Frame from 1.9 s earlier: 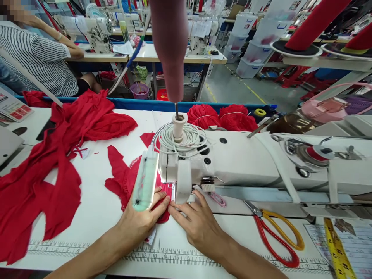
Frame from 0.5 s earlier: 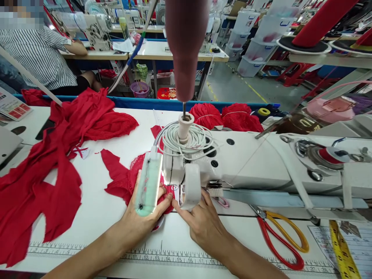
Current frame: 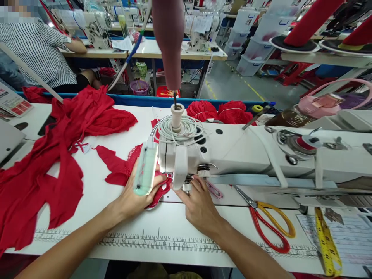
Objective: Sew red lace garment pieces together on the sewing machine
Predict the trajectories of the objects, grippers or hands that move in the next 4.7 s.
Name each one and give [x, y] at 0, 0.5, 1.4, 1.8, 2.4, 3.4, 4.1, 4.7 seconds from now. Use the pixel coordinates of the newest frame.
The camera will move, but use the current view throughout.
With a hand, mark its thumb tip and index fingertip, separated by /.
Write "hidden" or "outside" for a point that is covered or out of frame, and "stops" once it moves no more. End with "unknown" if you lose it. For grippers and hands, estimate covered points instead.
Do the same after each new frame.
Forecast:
red lace bra piece: [133, 170] [138, 178] [150, 216] [140, 205] [135, 195] [142, 203] [145, 204] [151, 213]
left hand: [155, 180]/[161, 176] [124, 198]/[130, 191] [139, 214]/[134, 215] [127, 187]/[128, 191] [156, 193]/[161, 196] [161, 198]/[166, 191] [163, 203]/[161, 190] [153, 187]/[161, 185]
right hand: [192, 197]/[173, 189] [194, 195]/[176, 191] [186, 218]/[181, 198] [171, 220]/[165, 208] [176, 208]/[168, 204] [182, 200]/[169, 196] [174, 200]/[168, 190] [173, 200]/[167, 191]

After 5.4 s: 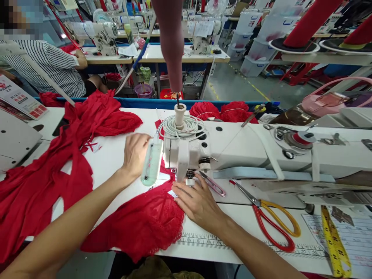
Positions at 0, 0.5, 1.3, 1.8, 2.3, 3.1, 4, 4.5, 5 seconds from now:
right hand: [177, 197]/[171, 189] [176, 197]/[170, 188] [185, 201]/[175, 200] [182, 205]/[174, 204] [180, 211]/[172, 203] [179, 211]/[172, 200] [180, 209]/[174, 197] stops

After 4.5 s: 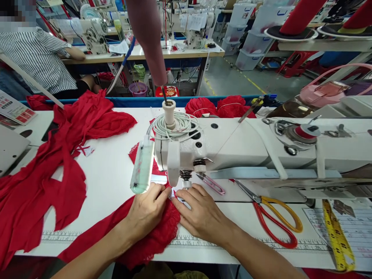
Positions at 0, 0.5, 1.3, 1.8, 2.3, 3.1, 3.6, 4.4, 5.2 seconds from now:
red lace bra piece: [148, 208] [148, 206] [145, 202] [140, 203] stops
left hand: [163, 193]/[171, 190] [163, 193]/[171, 189] [158, 210]/[167, 197] [151, 213]/[162, 203] [163, 206]/[166, 190] [163, 202]/[168, 188] [163, 201]/[168, 189] [153, 209]/[160, 198] [152, 209]/[160, 199]
right hand: [178, 210]/[172, 200] [179, 209]/[172, 199] [176, 197]/[171, 188] [173, 200]/[169, 189] [173, 200]/[168, 188] [176, 202]/[174, 202] [175, 198]/[172, 195] [170, 199]/[170, 187] [171, 199]/[169, 187]

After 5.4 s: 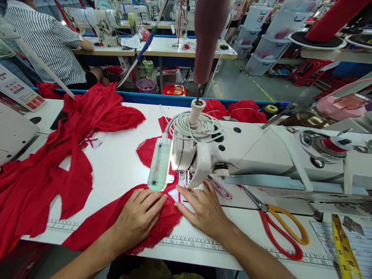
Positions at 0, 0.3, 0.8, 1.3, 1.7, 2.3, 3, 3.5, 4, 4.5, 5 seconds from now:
left hand: [158, 207]/[167, 197] [156, 206]/[169, 197] [155, 208]/[170, 200] [158, 213]/[170, 207] [157, 212]/[170, 207] [170, 207]/[176, 198] [165, 196]/[174, 189] [166, 197]/[175, 189] [165, 196]/[176, 189] [162, 199]/[170, 192] [158, 203]/[166, 195]
right hand: [178, 200]/[176, 186] [177, 204]/[177, 187] [176, 209]/[178, 187] [175, 213]/[177, 188] [176, 213]/[177, 187] [176, 213]/[176, 188] [183, 208]/[176, 207] [185, 205]/[178, 206] [188, 204]/[180, 201] [194, 194]/[178, 187] [194, 194]/[176, 185]

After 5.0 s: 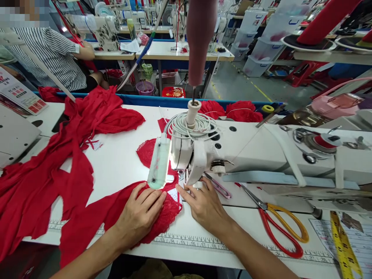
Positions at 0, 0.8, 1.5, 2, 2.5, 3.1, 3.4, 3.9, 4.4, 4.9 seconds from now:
red lace bra piece: [144, 195] [145, 196] [145, 208] [144, 205] [155, 226] [152, 229] [156, 239] [150, 240] [153, 234] [152, 240]
left hand: [158, 203]/[166, 195] [159, 202]/[166, 196] [161, 183]/[158, 188] [140, 219]/[149, 207] [177, 237]/[182, 221] [173, 241]/[179, 219] outside/[170, 267] [171, 242]/[167, 245] [169, 234]/[168, 238] [179, 246]/[171, 244]
right hand: [194, 194]/[176, 185] [196, 194]/[175, 185] [195, 194]/[176, 185] [180, 213]/[170, 197] [194, 234]/[183, 223] [183, 224]/[192, 235] [185, 225]/[201, 240] [170, 226]/[186, 234] [175, 232]/[179, 233] [173, 236]/[178, 236]

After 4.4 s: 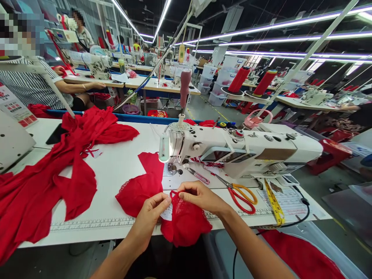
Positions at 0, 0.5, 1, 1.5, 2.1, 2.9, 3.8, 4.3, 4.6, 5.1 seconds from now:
red lace bra piece: [162, 201] [163, 203] [171, 197] [163, 199] [160, 197] [159, 194] stops
left hand: [174, 195]/[172, 205] [181, 199]/[175, 206] [171, 189]/[168, 189] [181, 221]/[178, 197] [182, 219]/[177, 196] [175, 177]/[172, 185] stops
right hand: [177, 194]/[179, 199] [177, 194]/[179, 199] [204, 183]/[208, 185] [180, 203]/[175, 197] [180, 187]/[175, 183] [181, 178]/[178, 175] [181, 180]/[177, 174] [183, 178]/[178, 174] stops

